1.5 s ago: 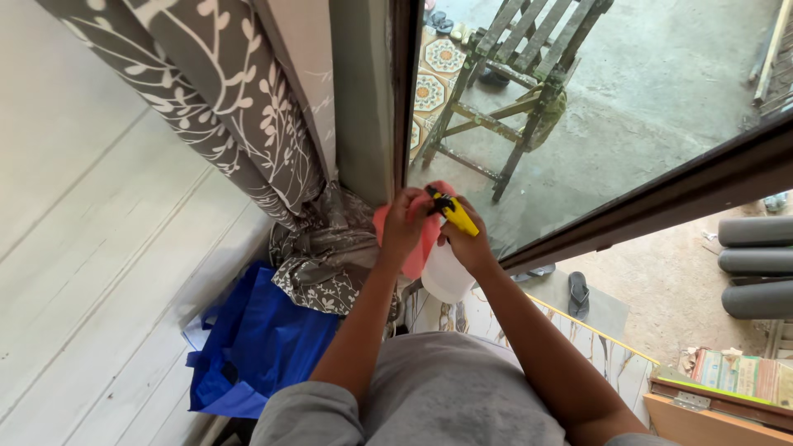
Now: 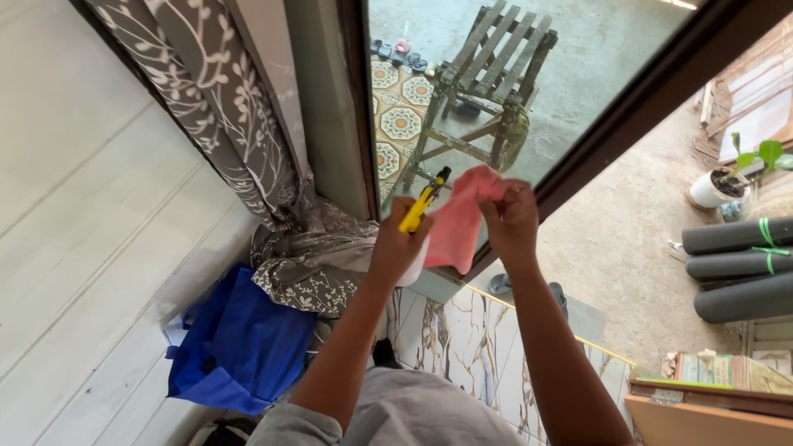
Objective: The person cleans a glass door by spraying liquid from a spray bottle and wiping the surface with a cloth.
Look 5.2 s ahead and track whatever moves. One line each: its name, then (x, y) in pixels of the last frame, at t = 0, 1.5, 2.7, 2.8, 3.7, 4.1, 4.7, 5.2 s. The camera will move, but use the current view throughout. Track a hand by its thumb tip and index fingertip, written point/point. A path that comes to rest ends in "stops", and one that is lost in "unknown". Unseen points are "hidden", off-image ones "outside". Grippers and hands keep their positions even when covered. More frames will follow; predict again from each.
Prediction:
white spray bottle with yellow trigger head: (414, 242) (490, 169) (493, 145) (490, 145) (482, 152) (480, 147) (484, 144) (476, 145)
pink cloth: (460, 219) (544, 180) (521, 191) (523, 189) (525, 188) (529, 185) (524, 192) (502, 197)
left hand: (430, 217)/(416, 206) (532, 146)/(539, 136) (528, 132)/(535, 118) (521, 133)/(527, 117) (517, 135)/(523, 124) (514, 134)/(521, 123) (515, 134)/(522, 123) (505, 137)/(512, 124)
right hand: (483, 199)/(497, 183) (601, 133)/(604, 112) (591, 136)/(594, 109) (583, 127)/(589, 109) (589, 129)/(605, 100) (597, 127)/(613, 92) (599, 137)/(616, 99) (561, 150)/(568, 140)

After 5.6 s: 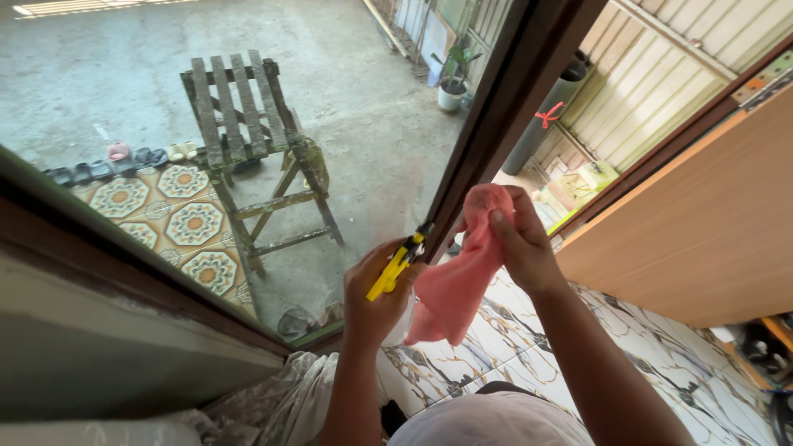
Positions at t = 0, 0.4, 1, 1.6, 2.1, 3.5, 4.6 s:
white spray bottle with yellow trigger head: (393, 292) (416, 328) (453, 353) (492, 412) (499, 403) (443, 375) (449, 360)
pink cloth: (462, 273) (456, 283) (459, 296) (487, 345) (499, 340) (471, 308) (470, 315)
left hand: (417, 261)/(408, 239) (425, 287)/(438, 269) (447, 310)/(443, 295) (484, 364)/(478, 345) (497, 357)/(492, 339) (440, 329)/(441, 311) (441, 324)/(443, 306)
right hand: (496, 212)/(485, 199) (464, 231)/(455, 226) (468, 258)/(457, 245) (567, 276)/(566, 248) (606, 279)/(611, 238) (470, 278)/(466, 272) (480, 277)/(467, 257)

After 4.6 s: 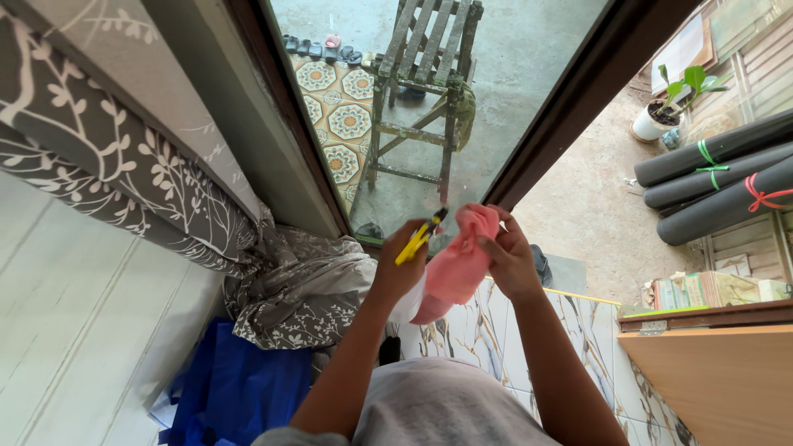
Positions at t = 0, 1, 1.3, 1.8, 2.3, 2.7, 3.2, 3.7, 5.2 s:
white spray bottle with yellow trigger head: (410, 269) (471, 193) (476, 183) (490, 155) (491, 158) (432, 246) (439, 286) (417, 278) (401, 242)
pink cloth: (457, 263) (488, 288) (485, 287) (487, 293) (487, 294) (503, 257) (471, 234) (480, 272) (481, 190)
left hand: (423, 241)/(431, 226) (488, 158)/(503, 135) (498, 136)/(510, 112) (523, 85)/(542, 54) (523, 92)/(540, 58) (452, 211)/(463, 187) (448, 249)/(463, 220) (420, 239)/(431, 214) (407, 209)/(415, 186)
right hand: (485, 237)/(486, 216) (516, 244)/(507, 235) (516, 245)/(505, 237) (515, 250)/(503, 242) (518, 253)/(509, 243) (539, 226)/(544, 192) (481, 215)/(475, 196) (498, 243)/(485, 236) (519, 101)/(536, 76)

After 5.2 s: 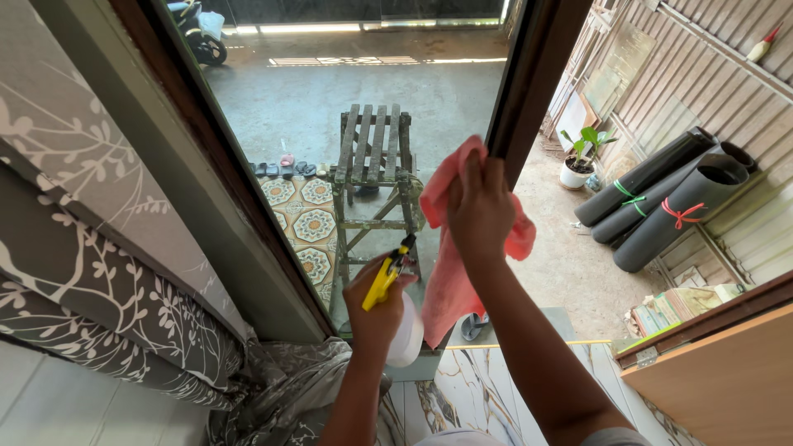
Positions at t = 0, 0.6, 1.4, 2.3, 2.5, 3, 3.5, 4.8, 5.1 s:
white spray bottle with yellow trigger head: (396, 310) (375, 237) (379, 224) (380, 227) (381, 228) (381, 228) (382, 225) (415, 257) (408, 265)
left hand: (395, 279)/(397, 257) (392, 194)/(399, 178) (387, 193)/(399, 178) (390, 194)/(401, 181) (392, 194)/(401, 184) (390, 193)/(396, 184) (391, 188)/(403, 167) (427, 236)/(422, 216) (427, 229)/(416, 231)
right hand: (463, 173)/(470, 153) (460, 172)/(464, 146) (458, 171)/(461, 146) (469, 157)/(475, 136) (452, 171)/(457, 150) (461, 169)/(469, 152) (454, 182)/(461, 160) (447, 178)/(456, 152) (454, 172)/(461, 150)

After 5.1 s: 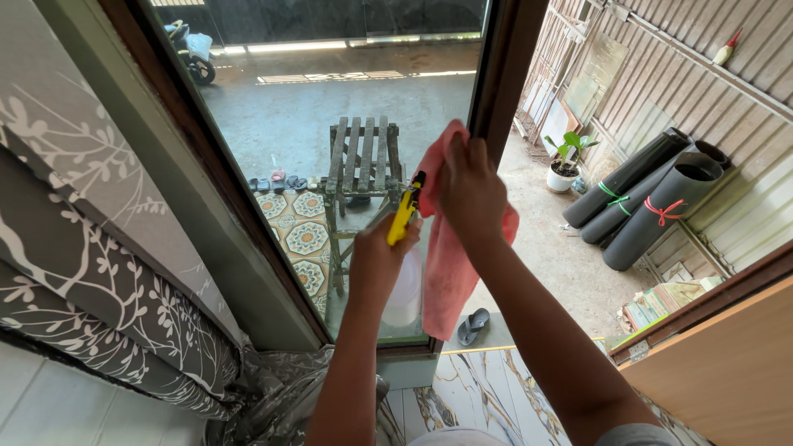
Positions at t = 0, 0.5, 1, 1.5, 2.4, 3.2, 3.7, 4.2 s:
pink cloth: (451, 243) (452, 235) (437, 213) (438, 223) (440, 237) (441, 236) stops
left hand: (420, 225)/(410, 227) (411, 231)/(405, 231) (404, 224)/(399, 225) (403, 223)/(398, 226) (402, 228)/(399, 231) (412, 225)/(405, 229) stops
right hand: (445, 169)/(450, 148) (453, 146)/(460, 122) (451, 149)/(468, 126) (453, 162)/(470, 137) (434, 173)/(443, 151) (445, 165)/(455, 138) (442, 157)/(451, 128) (440, 157)/(448, 135)

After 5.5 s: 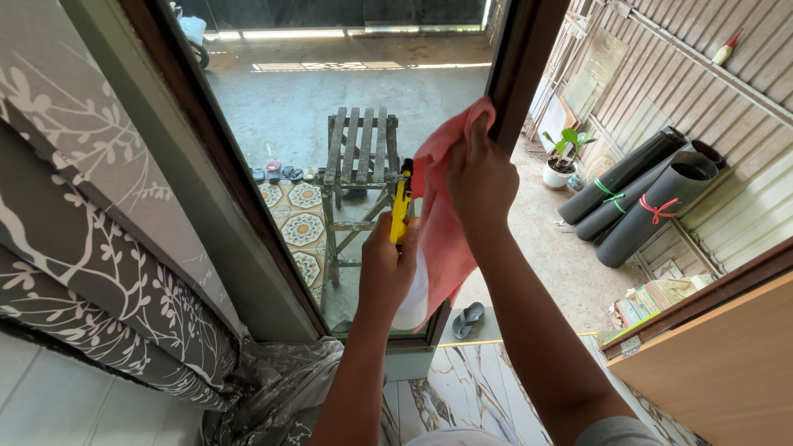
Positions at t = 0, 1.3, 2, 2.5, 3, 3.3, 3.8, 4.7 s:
pink cloth: (444, 217) (438, 239) (439, 232) (434, 220) stops
right hand: (459, 146)/(477, 120) (443, 170)/(452, 142) (438, 151)/(445, 125) (439, 145)/(447, 117) (459, 149)/(478, 123) (450, 160)/(466, 136) stops

